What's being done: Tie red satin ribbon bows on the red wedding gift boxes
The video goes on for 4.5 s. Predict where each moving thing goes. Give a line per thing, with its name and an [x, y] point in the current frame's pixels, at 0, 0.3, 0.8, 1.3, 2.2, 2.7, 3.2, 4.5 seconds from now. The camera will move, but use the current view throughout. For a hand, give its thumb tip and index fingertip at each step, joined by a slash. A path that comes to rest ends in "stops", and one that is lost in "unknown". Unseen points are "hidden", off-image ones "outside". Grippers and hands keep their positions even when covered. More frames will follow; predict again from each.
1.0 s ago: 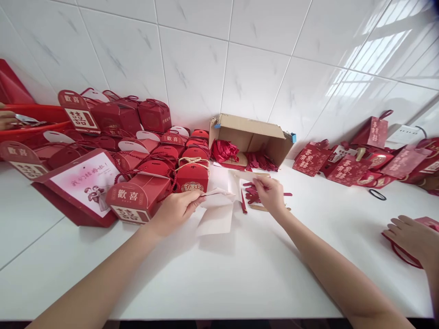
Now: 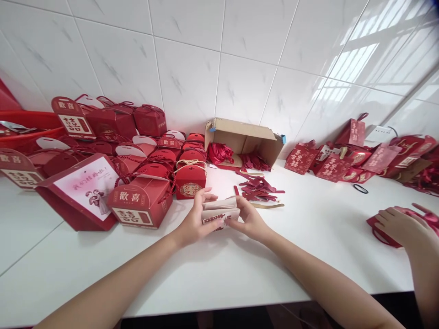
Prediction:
stack of white printed cards: [219, 213] [220, 215] [221, 216] [217, 212] [215, 210] [214, 211] [214, 211] [248, 154]
pile of dark red strips: [259, 190] [259, 190] [259, 190] [257, 175] [259, 173] stops
single dark red strip: [237, 191] [237, 191] [237, 191] [237, 191] [237, 191] [237, 191] [268, 183] hidden
left hand: [221, 218]/[211, 191] [221, 216]/[217, 196] [220, 213]/[217, 199] [219, 207]/[215, 198] [220, 205]/[214, 199] [220, 206]/[213, 199] [220, 208]/[213, 199] [222, 213]/[221, 206]
right hand: [227, 221]/[227, 206] [223, 220]/[226, 216] [270, 203]/[265, 180] [259, 181]/[258, 170] [271, 167]/[267, 163] [270, 179]/[267, 179] [259, 181]/[259, 178] [239, 185]/[237, 186]

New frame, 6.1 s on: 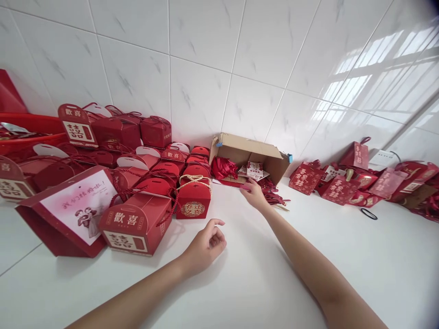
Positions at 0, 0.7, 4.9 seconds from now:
open cardboard box: [250, 158] [248, 156] [263, 164]
red gift box with cord handles: [137, 225] [137, 225] [207, 260]
left hand: [227, 243]/[225, 228] [225, 244]/[225, 230] [206, 264]/[211, 236]
right hand: [240, 189]/[239, 186] [268, 149]/[260, 142] [312, 208]/[286, 165]

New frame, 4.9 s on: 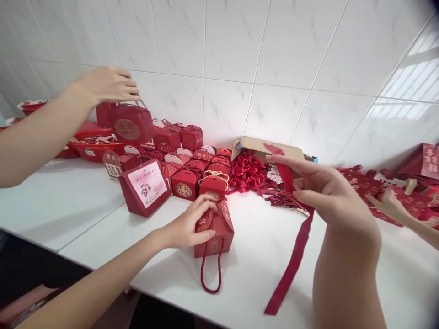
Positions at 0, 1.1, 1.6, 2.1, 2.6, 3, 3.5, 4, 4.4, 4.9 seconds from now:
red gift box with cord handles: [214, 230] [218, 237] [218, 237] [228, 235] [226, 240] [226, 240] [219, 242] [216, 242] [211, 247] [212, 250]
red satin ribbon: [302, 228] [270, 228] [269, 241] [266, 237] [267, 237] [265, 238] [257, 237] [274, 215] [241, 244] [245, 252]
left hand: [212, 232]/[219, 213] [230, 200]/[221, 217] [235, 218]/[233, 228] [227, 231]/[227, 215] [225, 236]/[227, 219] [225, 224]/[225, 229] [211, 212]/[214, 215] [203, 235]/[201, 222] [186, 226]/[186, 219] [189, 228]/[188, 223]
right hand: [293, 194]/[272, 158] [277, 226]/[254, 200] [235, 220]/[242, 230] [245, 212]/[257, 223] [244, 215]/[258, 226] [237, 217]/[253, 232] [224, 212]/[227, 213] [313, 168]/[303, 177] [214, 212]/[217, 220] [209, 216]/[214, 224]

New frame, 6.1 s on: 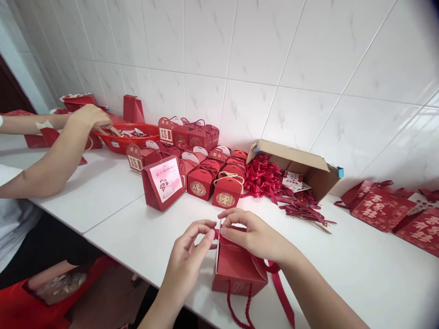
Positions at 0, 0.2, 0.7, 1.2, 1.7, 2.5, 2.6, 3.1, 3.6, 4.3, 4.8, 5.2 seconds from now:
red satin ribbon: [270, 268] [242, 236] [243, 237] [248, 243] [241, 238] [242, 234] [242, 232] [237, 230] [241, 236] [246, 240] [266, 192] [245, 194]
left hand: [213, 228]/[215, 238] [174, 222]/[173, 226] [216, 233]/[216, 242] [213, 237]/[200, 250] [206, 226]/[198, 220] [204, 234]/[208, 230] [199, 226]/[206, 223] [177, 212]/[178, 219] [189, 170]/[187, 164] [252, 158]/[259, 157] [270, 188]/[265, 197] [248, 177]/[252, 172]
right hand: [223, 228]/[222, 237] [249, 213]/[245, 213] [270, 254]/[262, 246] [285, 252]/[277, 252] [282, 256]/[274, 250] [291, 253]/[283, 235] [301, 248]/[286, 233] [312, 244]/[303, 240] [336, 199]/[324, 193] [308, 159]/[284, 159] [274, 192]/[258, 180] [274, 201]/[250, 197]

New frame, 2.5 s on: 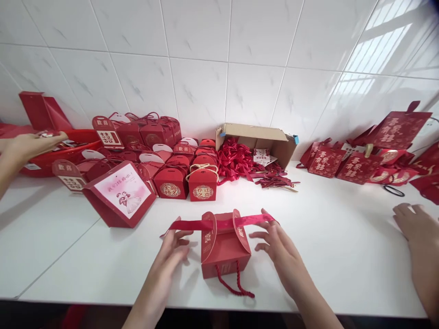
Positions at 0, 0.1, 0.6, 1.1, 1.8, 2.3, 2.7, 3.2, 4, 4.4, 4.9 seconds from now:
red gift box with cord handles: [224, 245] [224, 245] [224, 245] [224, 245] [224, 245] [224, 245] [224, 245] [224, 245] [224, 245] [224, 245] [227, 253]
red satin ribbon: [224, 223] [223, 222] [218, 222] [219, 228] [221, 234] [231, 178] [211, 186] [223, 219] [224, 232] [225, 235] [243, 224]
left hand: [185, 238]/[189, 231] [176, 232]/[184, 226] [145, 227]/[149, 234] [137, 176]/[134, 170] [206, 144]/[216, 143] [233, 173]/[232, 183] [210, 167]/[215, 160] [150, 217]/[151, 217] [216, 237]/[203, 239] [208, 235]/[192, 243] [236, 235]/[227, 213]
right hand: [269, 223]/[260, 210] [276, 217]/[263, 207] [284, 210]/[276, 209] [294, 166]/[284, 164] [262, 134]/[242, 139] [237, 176]/[219, 167] [242, 184]/[218, 187] [292, 211]/[292, 222] [241, 234]/[252, 246] [251, 232]/[260, 241] [259, 225]/[261, 239]

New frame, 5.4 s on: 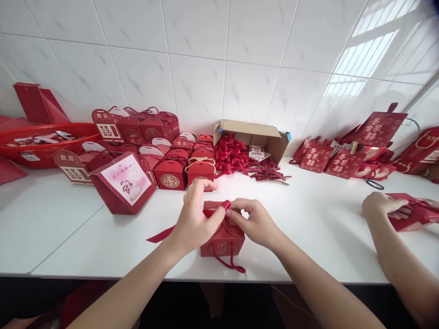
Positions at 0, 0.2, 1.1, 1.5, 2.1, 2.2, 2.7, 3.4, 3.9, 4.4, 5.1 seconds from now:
red gift box with cord handles: [222, 232] [222, 231] [222, 231] [222, 231] [222, 231] [222, 231] [220, 234] [215, 244] [215, 244] [220, 240] [219, 241]
red satin ribbon: [226, 207] [225, 207] [226, 203] [225, 204] [224, 206] [224, 207] [228, 210] [224, 220] [220, 224] [218, 226] [217, 228]
left hand: [217, 205]/[214, 191] [208, 205]/[202, 202] [234, 185]/[237, 185] [219, 204]/[216, 207] [218, 209]/[218, 209] [218, 208]/[219, 209] [219, 203]/[219, 203] [218, 216]/[219, 217] [215, 217]/[219, 218] [212, 222]/[213, 225] [217, 207]/[214, 213]
right hand: [227, 209]/[221, 213] [227, 206]/[223, 214] [219, 213]/[222, 225] [224, 205]/[234, 208] [228, 212]/[220, 210] [229, 212]/[223, 212] [224, 209]/[219, 218] [237, 221]/[228, 212] [234, 222]/[221, 220] [242, 221]/[220, 218] [234, 229]/[215, 237]

